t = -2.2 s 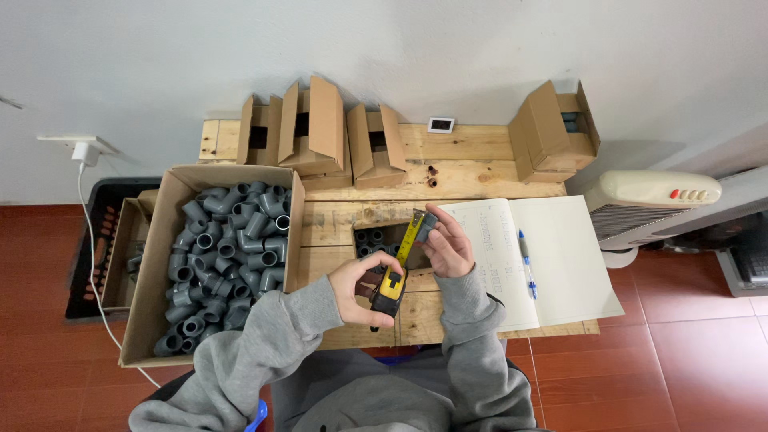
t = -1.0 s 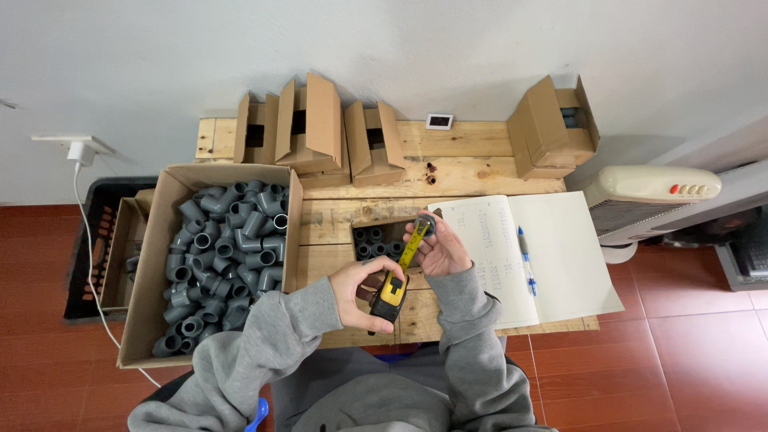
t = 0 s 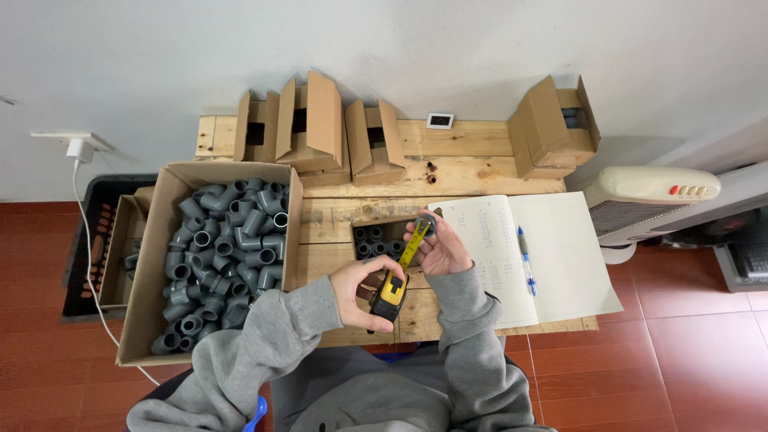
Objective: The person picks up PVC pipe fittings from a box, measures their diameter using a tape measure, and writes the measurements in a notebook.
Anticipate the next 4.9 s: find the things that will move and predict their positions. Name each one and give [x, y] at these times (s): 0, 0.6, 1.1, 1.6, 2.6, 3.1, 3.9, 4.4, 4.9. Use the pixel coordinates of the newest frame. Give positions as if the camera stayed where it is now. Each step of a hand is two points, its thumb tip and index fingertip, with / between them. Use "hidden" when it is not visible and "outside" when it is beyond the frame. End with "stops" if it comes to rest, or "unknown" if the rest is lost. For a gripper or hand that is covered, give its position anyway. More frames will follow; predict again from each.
right hand: [440, 227]/[423, 210] [430, 230]/[433, 209] [418, 234]/[437, 213] [417, 234]/[435, 212] [424, 230]/[433, 208] [414, 235]/[433, 222] stops

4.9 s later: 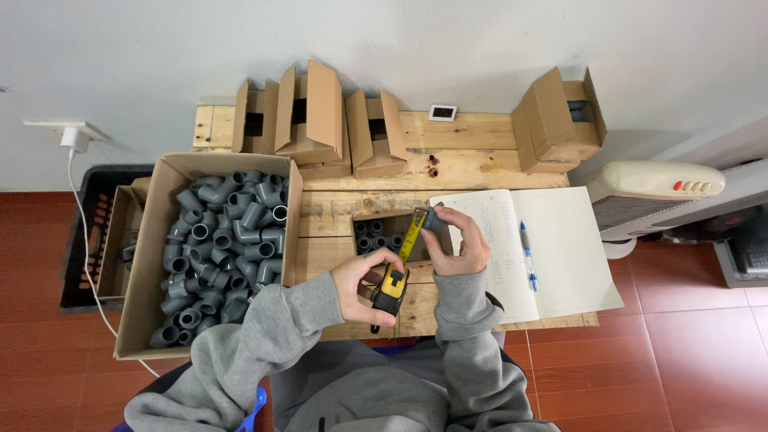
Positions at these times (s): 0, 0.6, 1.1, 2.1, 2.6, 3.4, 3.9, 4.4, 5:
yellow and black tape measure: [390, 290] [374, 273] [333, 277] [321, 276] stops
grey PVC elbow fitting: [433, 218] [438, 214] [439, 220] [398, 229] [394, 226] stops
blue ballpoint pen: [528, 256] [528, 256] [528, 256] [528, 256] [528, 256] [528, 242] [546, 284] [546, 281] [557, 287]
left hand: [394, 325]/[401, 273] [384, 310]/[383, 251] [347, 287]/[327, 255] [386, 273]/[387, 265] [387, 268]/[388, 263] [483, 319]/[480, 300] [492, 318]/[492, 286] stops
right hand: [420, 225]/[439, 217] [434, 227]/[451, 204] [436, 228]/[443, 210] [403, 237]/[404, 231] [393, 230]/[395, 224] [525, 246]/[529, 226] [541, 267]/[549, 261] [524, 267]/[522, 271] [537, 270]/[534, 270]

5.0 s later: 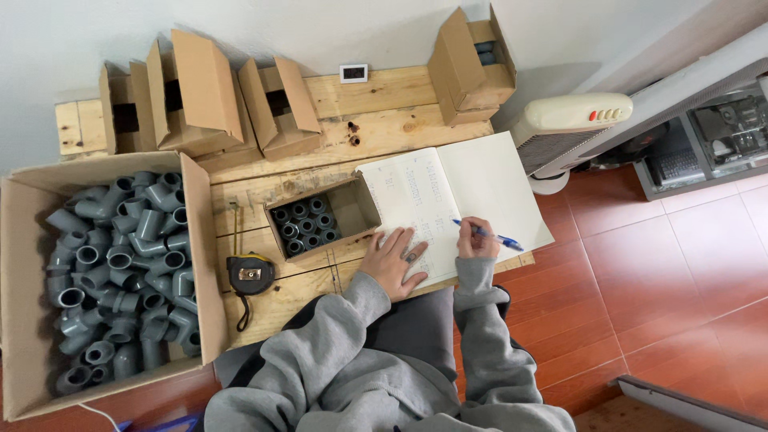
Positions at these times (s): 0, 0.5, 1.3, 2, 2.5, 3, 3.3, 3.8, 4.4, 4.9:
yellow and black tape measure: [251, 274] [251, 274] [251, 274] hidden hidden [257, 250] [247, 260] [265, 248] [293, 277] [294, 278]
grey PVC elbow fitting: hidden hidden hidden hidden hidden [173, 229] [323, 195] [336, 188] [322, 192] [321, 193]
blue ballpoint pen: [487, 235] [457, 215] stops
left hand: [428, 277]/[426, 245] [428, 277]/[427, 246] [314, 267]/[304, 257] [228, 263]/[214, 257] [250, 244]/[234, 232] [292, 261]/[265, 236] [281, 273]/[257, 246] [288, 279]/[263, 214] [299, 314]/[304, 253] [299, 315]/[305, 253]
right hand: [467, 223]/[464, 223] [472, 199]/[451, 195] [358, 208]/[340, 211] [103, 312]/[104, 278] [108, 301]/[106, 280] [167, 247]/[166, 211] [319, 213]/[325, 177] [328, 206]/[341, 175] [321, 202]/[324, 184] [323, 200]/[325, 183]

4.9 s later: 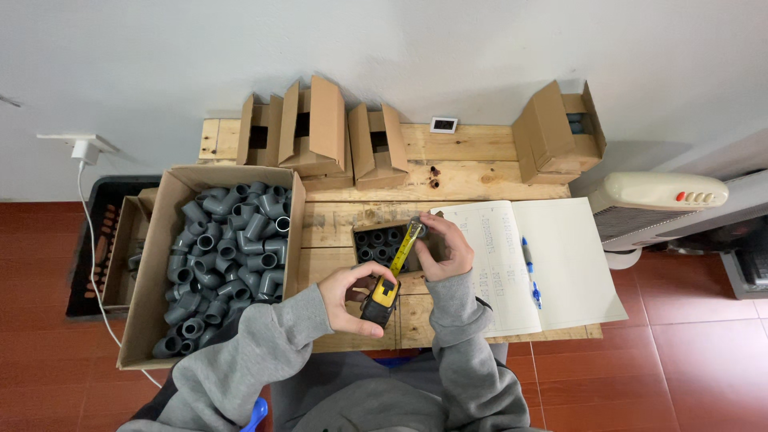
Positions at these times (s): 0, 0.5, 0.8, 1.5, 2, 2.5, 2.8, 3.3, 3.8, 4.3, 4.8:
right hand: [417, 236]/[423, 221] [418, 235]/[424, 222] [417, 236]/[424, 222] [417, 237]/[421, 216] [423, 237]/[420, 217] [424, 239]/[422, 217] [423, 239]/[421, 218] [424, 240]/[421, 218] [424, 239]/[423, 213] [433, 234]/[420, 215] [432, 235]/[418, 216]

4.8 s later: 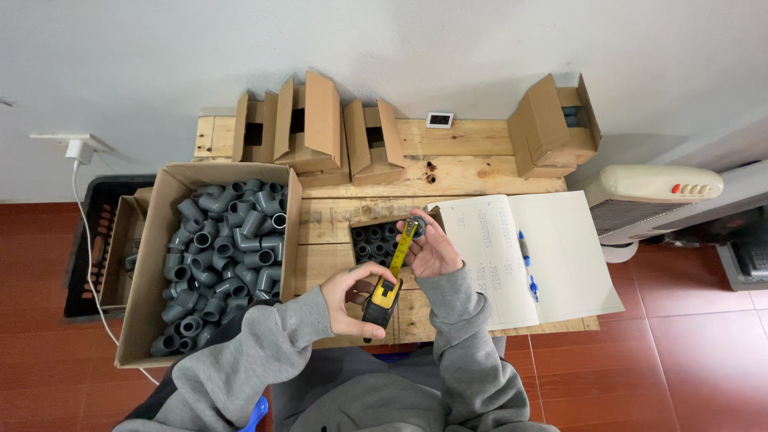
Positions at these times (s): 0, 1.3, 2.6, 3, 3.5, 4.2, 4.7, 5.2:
right hand: [428, 230]/[414, 212] [427, 231]/[417, 212] [404, 239]/[419, 216] [404, 239]/[419, 216] [418, 233]/[425, 206] stops

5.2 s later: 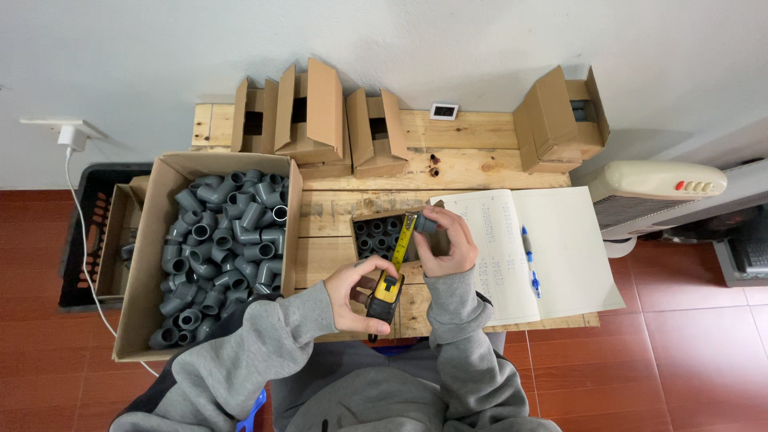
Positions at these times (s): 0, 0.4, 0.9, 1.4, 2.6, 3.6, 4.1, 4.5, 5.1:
yellow and black tape measure: [384, 296] [384, 297] [377, 283] [332, 283] stops
grey PVC elbow fitting: [425, 223] [425, 224] [418, 224] [432, 221] [417, 249] stops
blue ballpoint pen: [530, 262] [530, 262] [530, 262] [530, 262] [530, 262] [532, 249] [542, 262] [556, 278] [547, 279]
left hand: [387, 331]/[395, 278] [388, 332]/[395, 278] [385, 318]/[384, 261] [353, 294]/[321, 268] [411, 281]/[406, 289] [432, 285]/[439, 274] [485, 330]/[491, 293] stops
right hand: [416, 227]/[425, 214] [415, 228]/[425, 215] [412, 233]/[421, 210] [421, 230]/[436, 210] [424, 252]/[419, 244] [517, 240]/[514, 233] [539, 253]/[532, 235] [536, 266]/[536, 262] [529, 268]/[527, 276]

